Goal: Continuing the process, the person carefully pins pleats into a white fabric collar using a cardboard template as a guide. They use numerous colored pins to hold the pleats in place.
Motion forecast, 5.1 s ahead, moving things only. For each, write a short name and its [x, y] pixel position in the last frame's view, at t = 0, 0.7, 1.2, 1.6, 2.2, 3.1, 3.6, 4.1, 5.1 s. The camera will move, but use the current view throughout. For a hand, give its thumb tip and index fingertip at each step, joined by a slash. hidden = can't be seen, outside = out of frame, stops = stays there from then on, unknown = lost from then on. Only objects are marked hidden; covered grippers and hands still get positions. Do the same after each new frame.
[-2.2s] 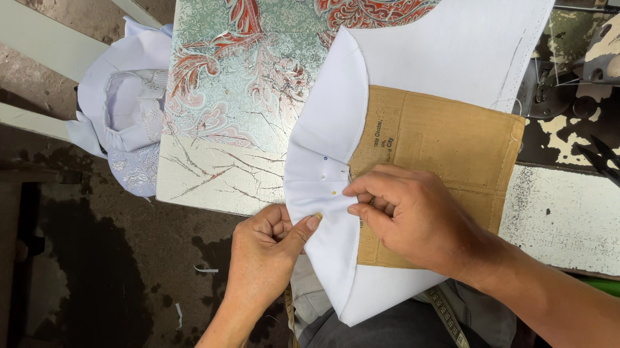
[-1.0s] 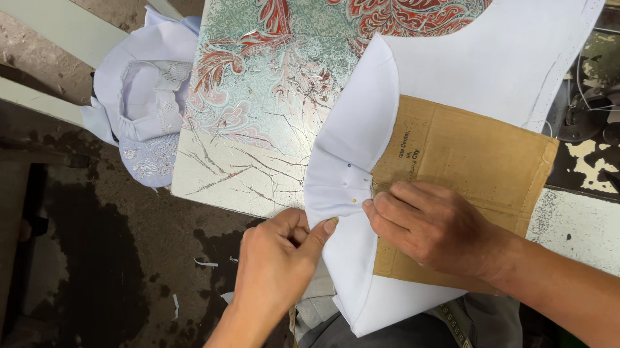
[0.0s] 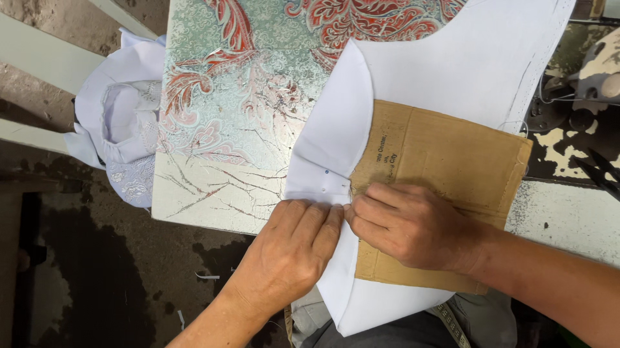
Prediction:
white pleated fabric collar: [321, 186] [332, 177] [334, 176] [332, 184] [330, 191] [331, 188] [329, 189] [324, 188] [331, 197]
left hand: [333, 219]/[338, 206] [361, 219]/[357, 212] [366, 227]/[363, 217] [349, 246]/[355, 221] [303, 239]/[291, 215] [320, 226]/[306, 241] [325, 214]/[310, 235] [316, 218]/[306, 233] [320, 259]/[326, 256]
right hand: [356, 200]/[372, 224] [380, 246]/[366, 222] [382, 247]/[368, 218] [383, 246]/[362, 215] [390, 245]/[361, 218] [390, 246]/[363, 215] [390, 243]/[364, 217] [391, 241]/[358, 218] [403, 244]/[368, 224]

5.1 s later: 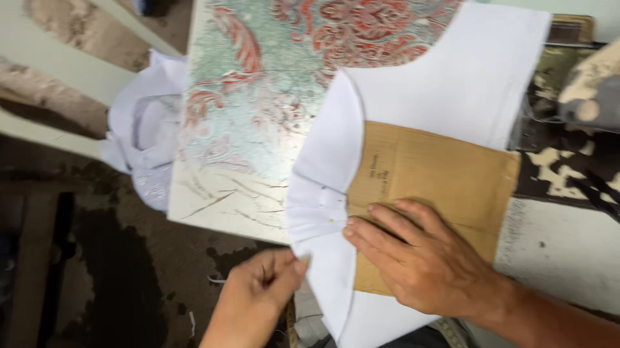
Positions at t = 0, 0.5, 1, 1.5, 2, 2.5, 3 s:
white pleated fabric collar: [318, 205] [307, 217] [307, 213] [311, 210] [315, 208] [315, 208] [310, 213]
left hand: [307, 264]/[315, 261] [243, 316]/[243, 307] [222, 314]/[224, 306] [226, 325]/[229, 322] [229, 329]/[235, 322] [236, 327]/[239, 323] [292, 272]/[299, 252]
right hand: [381, 251]/[350, 231] [364, 252]/[334, 237] [367, 248]/[335, 238] [374, 243]/[337, 234] [378, 241]/[340, 233] [378, 241]/[341, 232] [362, 259]/[332, 238]

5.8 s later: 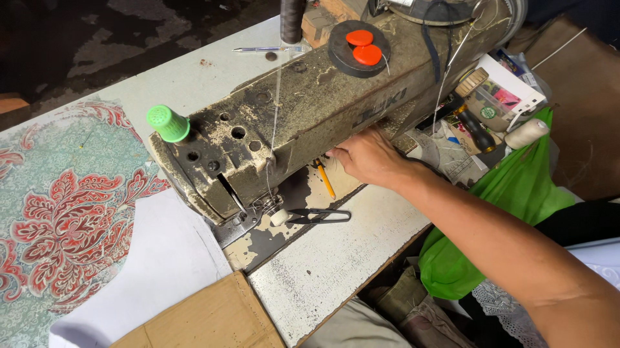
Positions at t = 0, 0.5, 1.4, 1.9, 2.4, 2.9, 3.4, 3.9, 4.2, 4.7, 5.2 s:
brown cardboard template: [208, 321] [208, 321] outside [235, 346] [240, 337] [244, 328] [246, 329] [253, 323] [255, 325] stops
right hand: [335, 152]/[340, 155] [335, 151]/[334, 142] outside outside outside outside outside outside outside outside outside

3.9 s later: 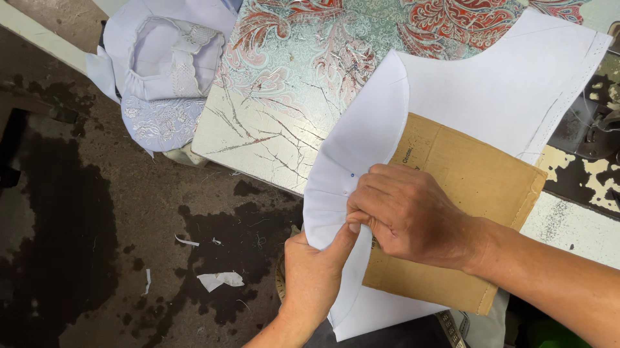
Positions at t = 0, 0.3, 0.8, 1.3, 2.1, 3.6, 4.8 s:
white pleated fabric collar: [334, 191] [333, 192] [332, 193] [332, 200] [334, 204] [338, 198] [337, 199]
brown cardboard template: [453, 213] [453, 216] [454, 216] [454, 218] [446, 200] stops
left hand: [355, 223]/[328, 254] [357, 222]/[323, 254] [359, 222]/[319, 255] [346, 258]/[351, 237] [220, 290]/[230, 280] [212, 310]/[218, 315] [267, 327]/[280, 328]
right hand: [361, 200]/[364, 219] [354, 215]/[360, 223] [359, 212]/[366, 219] [353, 216]/[367, 213] [356, 212]/[364, 210] [362, 207]/[371, 205] [358, 212]/[367, 215]

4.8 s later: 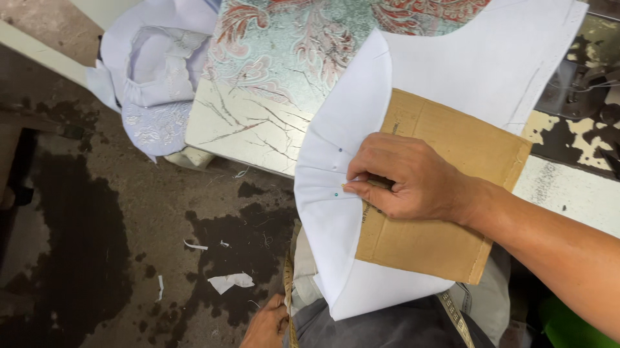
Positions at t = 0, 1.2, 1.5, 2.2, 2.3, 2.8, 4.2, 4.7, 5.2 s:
white pleated fabric collar: [326, 174] [344, 143] [347, 148] [340, 142] [341, 144] [345, 143] [355, 133] [357, 133] [364, 131]
left hand: [278, 321]/[290, 322] [320, 211]/[341, 210] [327, 214]/[345, 214] [325, 209]/[337, 205] [327, 209]/[339, 205] [339, 202]/[344, 208] [358, 177]/[360, 160] [364, 168]/[371, 156] [371, 170]/[374, 157]
right hand: [347, 185]/[356, 187] [373, 217]/[364, 221] [374, 205]/[378, 202] [369, 201]/[379, 177] [370, 200]/[379, 175] [381, 189]/[389, 187] [379, 179]/[381, 161] [382, 178]/[391, 156] [394, 159]/[394, 167]

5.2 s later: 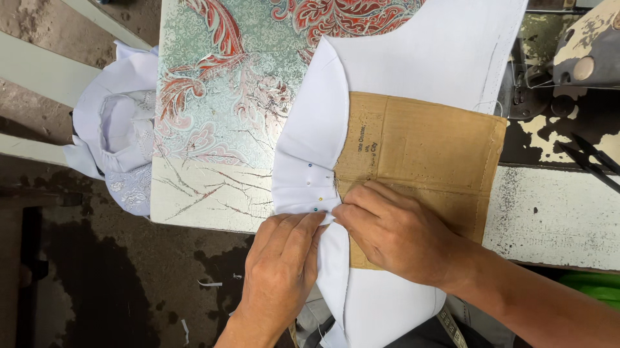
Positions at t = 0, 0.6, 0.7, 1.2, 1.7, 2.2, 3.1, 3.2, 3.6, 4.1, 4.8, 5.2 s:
white pleated fabric collar: [305, 189] [307, 188] [305, 186] [308, 183] [311, 181] [317, 181] [315, 180] [315, 180] [316, 179] [314, 181] [317, 181] [318, 179]
left hand: [320, 227]/[320, 214] [326, 231]/[331, 205] [326, 233]/[333, 207] [328, 218]/[332, 196] [329, 217]/[331, 198] [335, 227]/[345, 211] [335, 231]/[342, 214] [333, 226]/[341, 213] [339, 223]/[344, 205] [339, 220]/[348, 202] [349, 231]/[359, 205] [341, 233]/[350, 204]
right hand: [339, 213]/[342, 219] [344, 211]/[353, 223] [344, 210]/[355, 224] [348, 213]/[346, 216] [372, 249]/[351, 227] [373, 252]/[353, 224] [372, 247]/[351, 218] [371, 244]/[351, 214] [370, 236]/[352, 209] [344, 240]/[367, 254] [352, 219]/[373, 239] [360, 223]/[379, 240]

